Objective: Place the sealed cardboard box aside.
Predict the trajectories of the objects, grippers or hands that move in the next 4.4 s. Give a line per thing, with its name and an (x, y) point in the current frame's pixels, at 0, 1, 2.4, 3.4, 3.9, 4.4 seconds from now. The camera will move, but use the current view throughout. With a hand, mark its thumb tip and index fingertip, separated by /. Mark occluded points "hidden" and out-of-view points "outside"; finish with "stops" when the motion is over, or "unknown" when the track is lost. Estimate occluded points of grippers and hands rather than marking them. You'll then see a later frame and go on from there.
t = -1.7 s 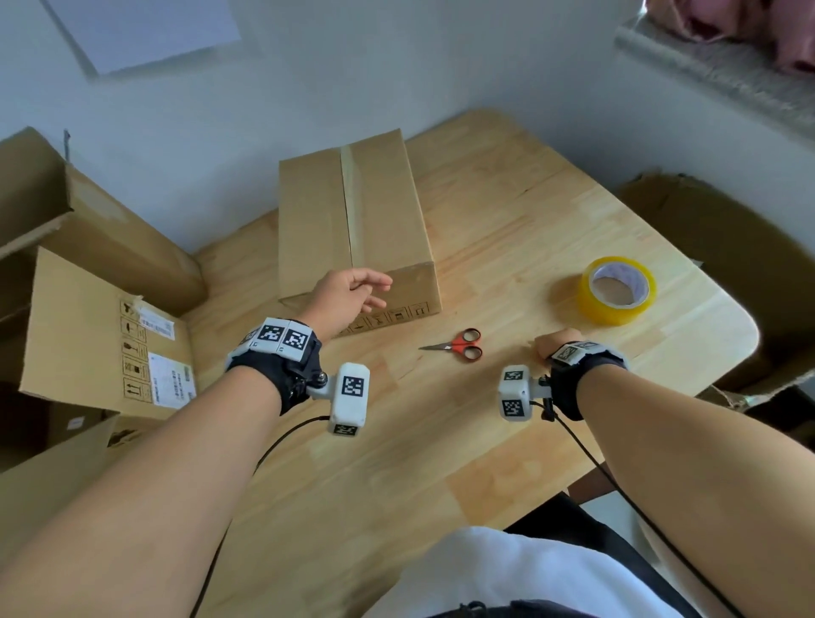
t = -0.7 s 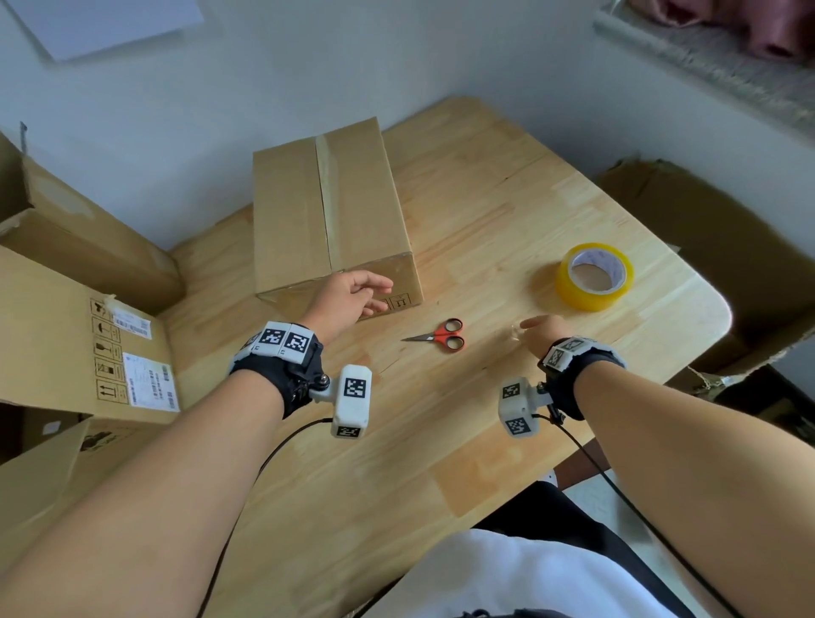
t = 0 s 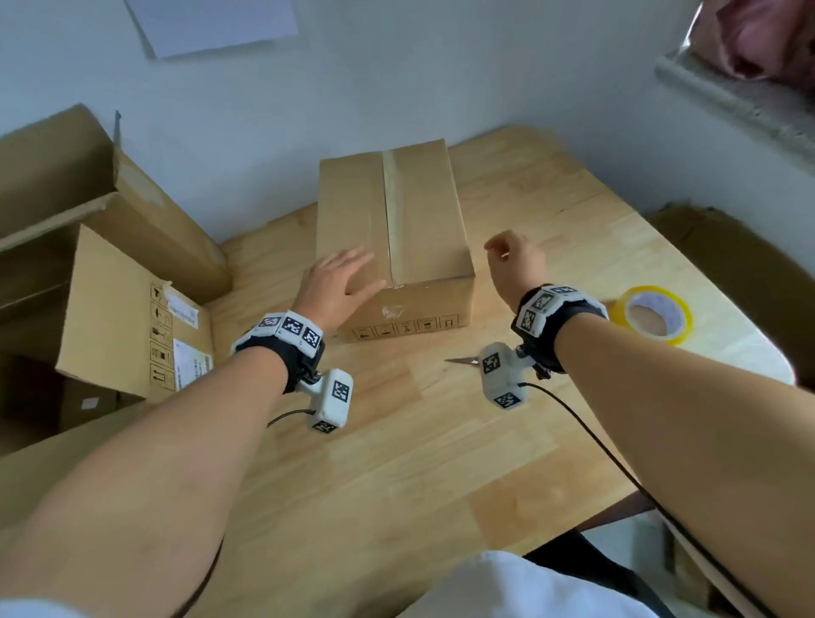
left hand: (383, 280)/(372, 250) (391, 311)/(387, 252) (376, 314)/(386, 251) (380, 311)/(388, 254) (389, 307)/(389, 252) (387, 300)/(378, 245)
right hand: (496, 250)/(485, 248) (395, 288)/(403, 244) (433, 301)/(404, 243) (427, 302)/(405, 244) (427, 302)/(405, 244) (451, 272)/(432, 244)

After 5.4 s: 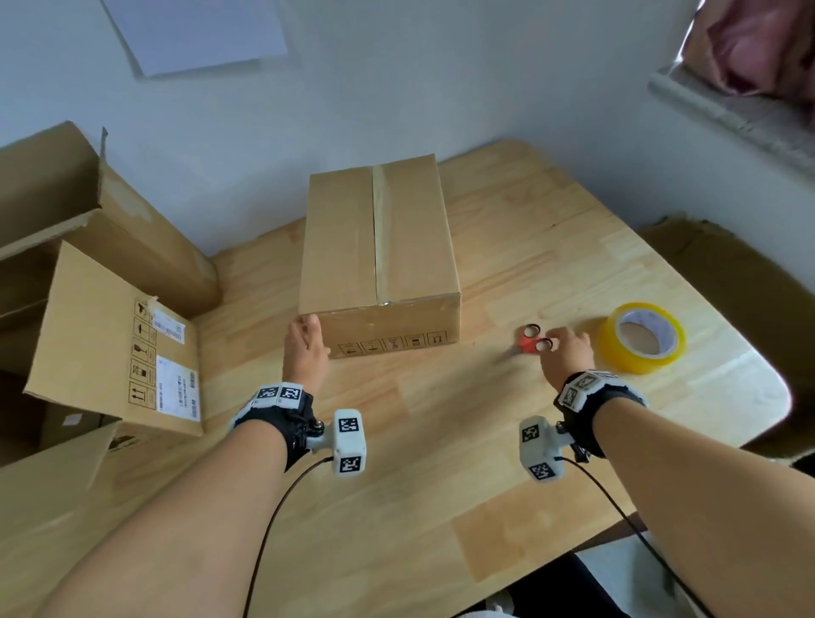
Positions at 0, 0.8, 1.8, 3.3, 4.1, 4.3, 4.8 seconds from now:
brown cardboard box with taped seam: (379, 255) (401, 240) (365, 224) (376, 283) (370, 277) (374, 277) (380, 254)
red-handled scissors: (531, 340) hidden hidden hidden hidden hidden (513, 351)
left hand: (312, 314)/(312, 319) (308, 300)/(320, 322) (296, 240)/(249, 210) (326, 349)/(349, 292) (329, 346)/(358, 305) (331, 346)/(360, 306) (347, 342)/(364, 290)
right hand: (548, 349)/(549, 338) (464, 277)/(475, 265) (427, 271)/(423, 277) (489, 307)/(461, 289) (428, 299)/(413, 292) (421, 295)/(409, 287) (443, 221)/(438, 226)

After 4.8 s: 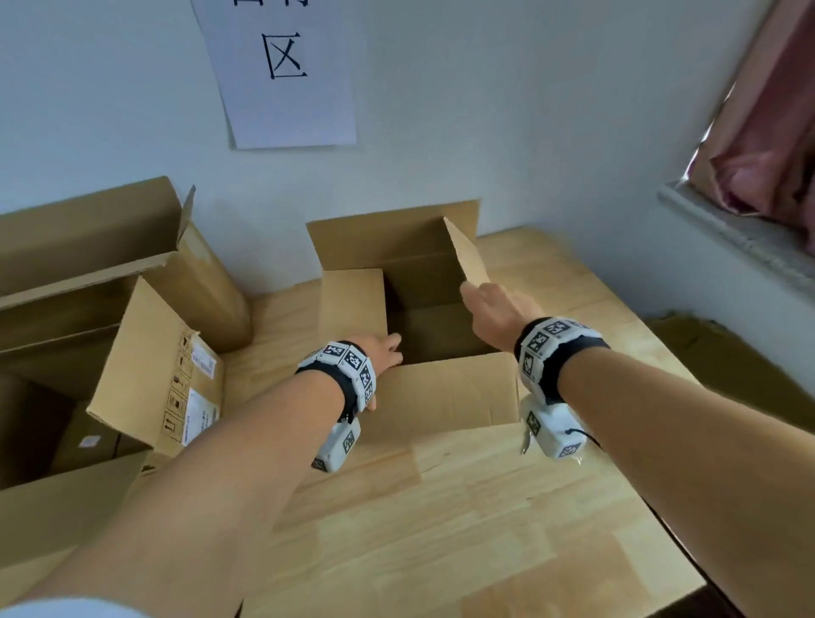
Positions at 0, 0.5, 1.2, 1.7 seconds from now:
brown cardboard box with taped seam: (418, 325) (401, 323) (315, 293) (317, 284)
left hand: (376, 401)/(395, 354) (285, 333)/(294, 325) (253, 347)/(250, 330) (261, 337)/(266, 317)
right hand: (480, 304)/(474, 308) (516, 313)/(493, 291) (408, 261)/(392, 244) (386, 251)/(371, 233)

